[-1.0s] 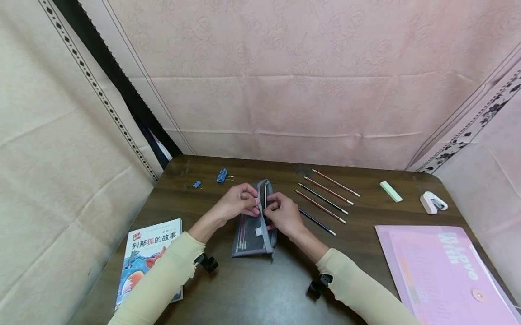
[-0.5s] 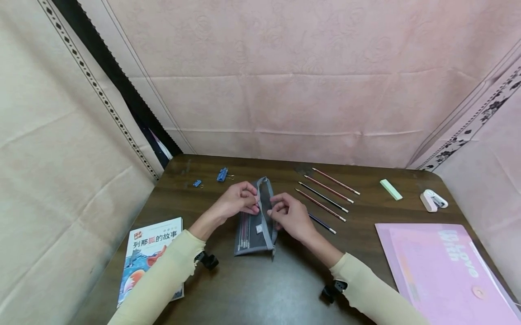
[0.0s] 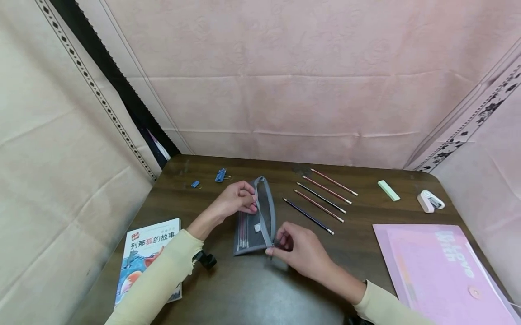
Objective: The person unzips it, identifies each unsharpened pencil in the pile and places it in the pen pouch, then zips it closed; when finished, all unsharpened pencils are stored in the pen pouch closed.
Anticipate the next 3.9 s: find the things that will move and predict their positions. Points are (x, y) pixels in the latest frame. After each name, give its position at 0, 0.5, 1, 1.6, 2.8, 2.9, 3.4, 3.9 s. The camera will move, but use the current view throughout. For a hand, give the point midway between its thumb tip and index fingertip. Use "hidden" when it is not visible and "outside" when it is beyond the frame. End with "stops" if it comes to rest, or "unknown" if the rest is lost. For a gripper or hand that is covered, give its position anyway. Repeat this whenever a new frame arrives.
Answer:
gray mesh pen pouch: (255, 221) (256, 221) (256, 221) (256, 220) (252, 203) stops
left hand: (254, 196) (255, 196) (255, 196) (253, 195) (262, 235) (261, 234) (256, 232) (252, 237)
right hand: (271, 246) (272, 248) (275, 247) (277, 244) (266, 233) (265, 233) (263, 223) (266, 209)

